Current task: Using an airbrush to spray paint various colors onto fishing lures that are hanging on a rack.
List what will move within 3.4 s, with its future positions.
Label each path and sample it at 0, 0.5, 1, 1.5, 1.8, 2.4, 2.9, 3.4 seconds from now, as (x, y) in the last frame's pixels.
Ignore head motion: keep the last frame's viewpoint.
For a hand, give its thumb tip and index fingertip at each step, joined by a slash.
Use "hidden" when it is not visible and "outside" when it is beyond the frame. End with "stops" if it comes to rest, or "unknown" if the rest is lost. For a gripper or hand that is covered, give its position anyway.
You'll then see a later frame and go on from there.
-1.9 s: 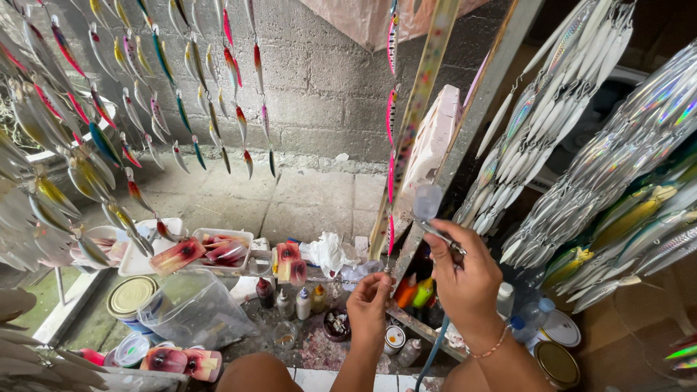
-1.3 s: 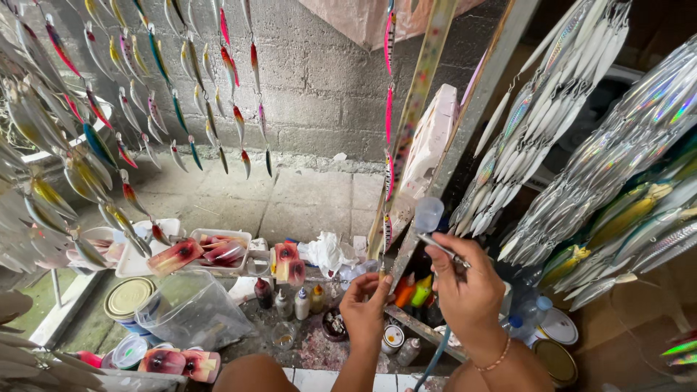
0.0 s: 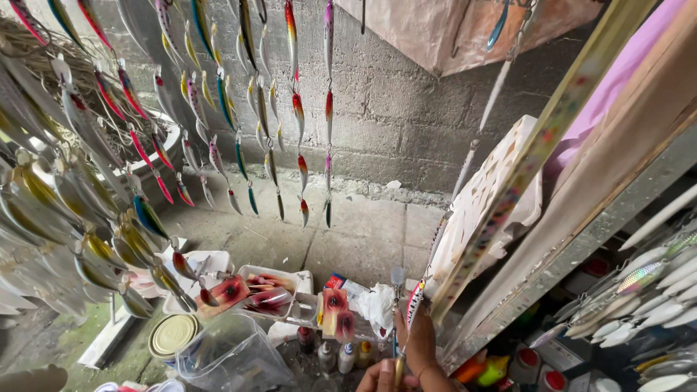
string of pink striped lures: hidden (444, 224) (453, 204) (462, 201) (481, 209) (491, 196) (434, 210) (304, 190)
small needle-nose pliers: hidden hidden hidden (608, 89) (590, 70) (605, 58) (564, 82) (333, 71)

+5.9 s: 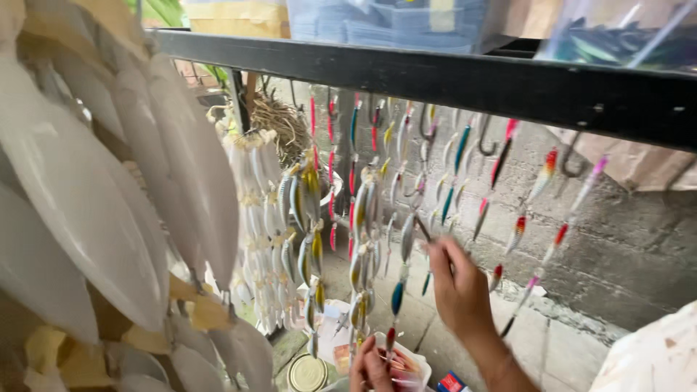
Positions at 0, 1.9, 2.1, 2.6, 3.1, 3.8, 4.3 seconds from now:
string of white, teal and red lures: (397, 296) (422, 345) outside hidden hidden outside outside
left hand: (369, 353)/(371, 339) (483, 230)/(475, 230) (590, 302)/(574, 298) outside outside outside outside
right hand: (432, 248)/(431, 268) outside outside outside outside outside outside

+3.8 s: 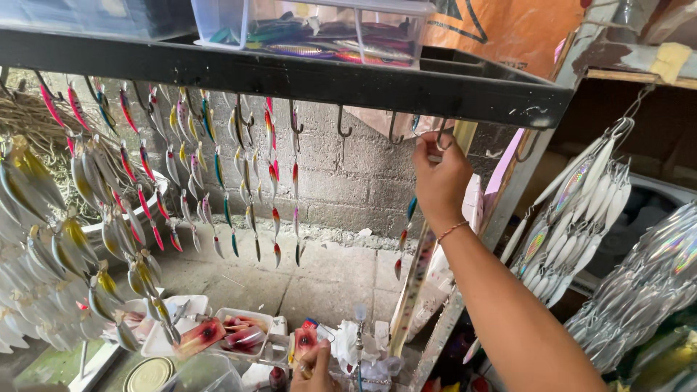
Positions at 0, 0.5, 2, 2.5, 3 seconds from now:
string of white, teal and red lures: (412, 209) (411, 211) (396, 223) (400, 225) (400, 228)
left hand: (324, 341)/(327, 349) (322, 344)/(323, 350) outside unknown
right hand: (422, 142)/(421, 142) (421, 140)/(419, 140) (380, 308)/(377, 304) (384, 304)/(378, 301) (386, 333)/(383, 321)

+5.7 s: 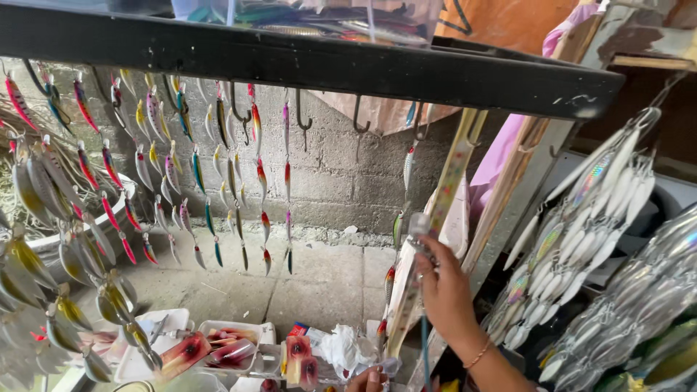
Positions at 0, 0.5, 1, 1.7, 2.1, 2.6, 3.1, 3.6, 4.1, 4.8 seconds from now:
airbrush with clear cup and blue hose: (421, 246) (473, 201) (475, 168) (476, 180) (475, 192) (469, 213) (472, 212) (482, 191) (485, 171) (477, 210)
left hand: (375, 371)/(381, 363) (388, 362)/(399, 358) (390, 363)/(396, 356) (395, 362)/(393, 353) (396, 366)/(390, 355) unknown
right hand: (419, 259)/(418, 239) (474, 221)/(481, 188) (475, 182)/(477, 165) (477, 192)/(484, 179) (473, 202)/(485, 189) (469, 219)/(473, 204) (470, 219)/(478, 205) (479, 198)/(489, 186) (485, 179)/(492, 168) (472, 213)/(478, 201)

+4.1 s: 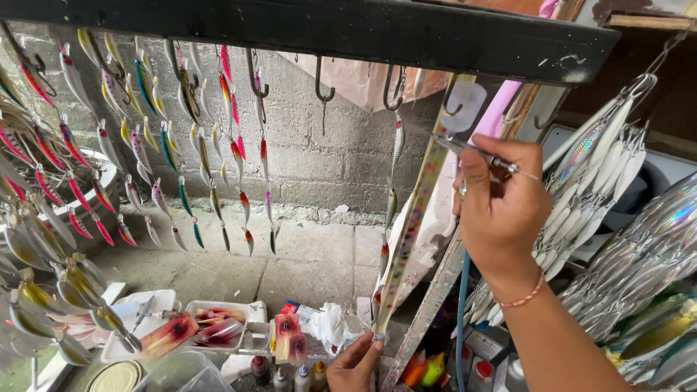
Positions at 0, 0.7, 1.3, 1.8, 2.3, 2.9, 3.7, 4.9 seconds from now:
airbrush with clear cup and blue hose: (470, 150) (461, 193) (461, 181) (465, 157) (469, 128) (471, 138) (447, 235) (448, 261)
right hand: (469, 159)/(477, 147) (455, 196)/(463, 183) (456, 188)/(469, 176) (463, 166)/(474, 152) (467, 139)/(478, 126) (469, 149)/(477, 135) (449, 246)/(452, 223) (446, 271)/(457, 256)

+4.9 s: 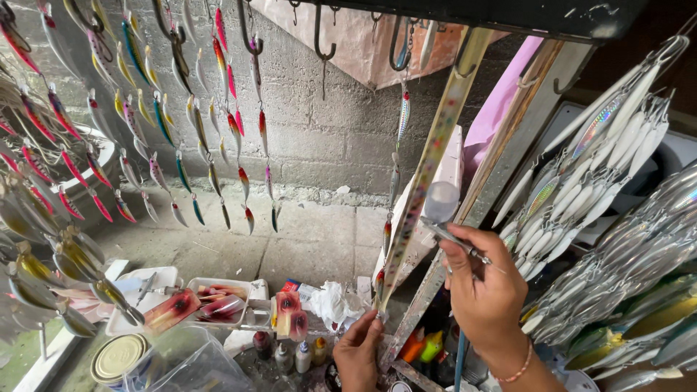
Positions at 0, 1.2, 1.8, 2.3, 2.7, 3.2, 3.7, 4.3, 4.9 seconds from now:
airbrush with clear cup and blue hose: (451, 237) (443, 240) (444, 241) (449, 240) (466, 199) (465, 195) (463, 207) (466, 205) (468, 194)
right hand: (449, 248)/(460, 233) (442, 251)/(449, 234) (444, 252)/(451, 236) (445, 251)/(456, 236) (462, 209)/(469, 199) (459, 206)/(470, 195) (458, 219)/(471, 209) (460, 214)/(472, 204) (462, 204)/(473, 197)

